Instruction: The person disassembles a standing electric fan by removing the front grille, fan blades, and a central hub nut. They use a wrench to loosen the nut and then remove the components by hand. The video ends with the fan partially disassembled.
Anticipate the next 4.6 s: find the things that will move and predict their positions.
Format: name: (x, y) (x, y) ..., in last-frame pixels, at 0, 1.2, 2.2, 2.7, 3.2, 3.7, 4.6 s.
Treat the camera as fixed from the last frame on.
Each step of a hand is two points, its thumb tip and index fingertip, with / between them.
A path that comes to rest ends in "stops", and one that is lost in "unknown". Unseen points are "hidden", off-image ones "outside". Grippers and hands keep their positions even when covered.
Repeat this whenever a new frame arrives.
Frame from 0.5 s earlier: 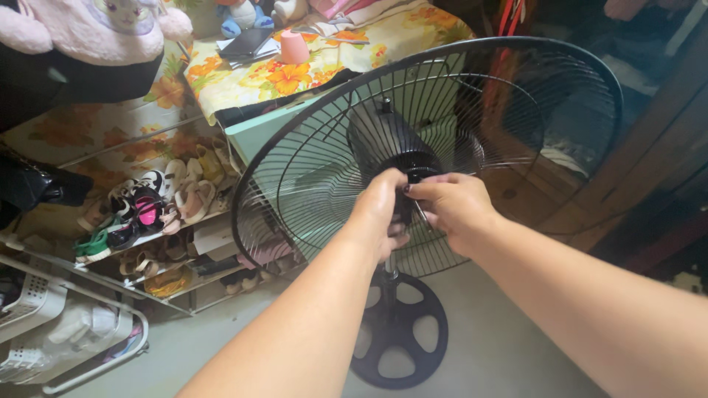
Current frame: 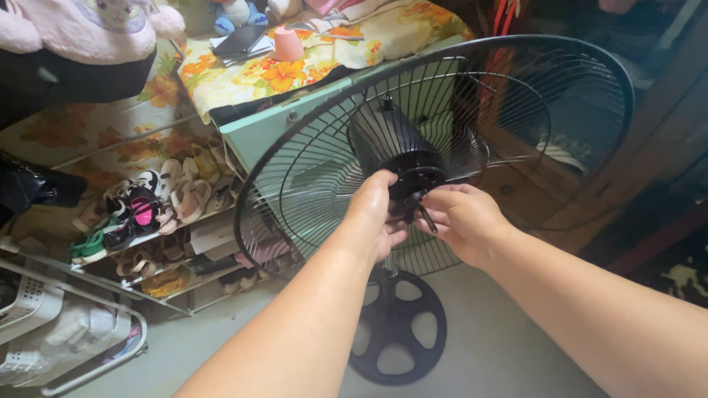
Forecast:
black plastic ring nut: (412, 207) (441, 278) (393, 200) (302, 233) outside hidden hidden
left hand: (392, 175)/(407, 190) (388, 185)/(387, 213) (363, 189)/(368, 182) (269, 231)/(279, 216) outside outside (266, 326)/(270, 317)
right hand: (427, 195)/(429, 191) (442, 260)/(429, 256) (418, 178)/(401, 171) (329, 206)/(316, 196) (197, 367)/(190, 367) outside (295, 305)/(290, 306)

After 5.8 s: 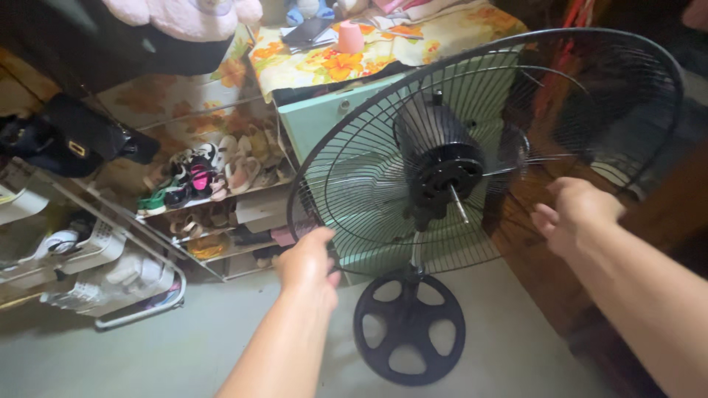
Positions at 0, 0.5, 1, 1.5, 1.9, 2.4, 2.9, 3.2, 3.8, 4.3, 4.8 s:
black wire rear fan grille: (459, 166) (444, 170) (450, 188) (416, 237) (323, 298) outside outside outside outside outside outside
left hand: (329, 227)/(311, 229) (304, 213)/(306, 215) (293, 219)/(303, 222) (265, 250)/(278, 257) (176, 291)/(165, 307) (149, 370)/(99, 348) outside outside outside outside (116, 284)/(111, 297)
right hand: (559, 185)/(559, 187) (606, 141)/(613, 145) (645, 156)/(651, 164) (579, 201)/(592, 214) (458, 250)/(456, 258) (317, 350)/(319, 363) outside outside outside (272, 354)/(269, 363) (185, 213)/(177, 228)

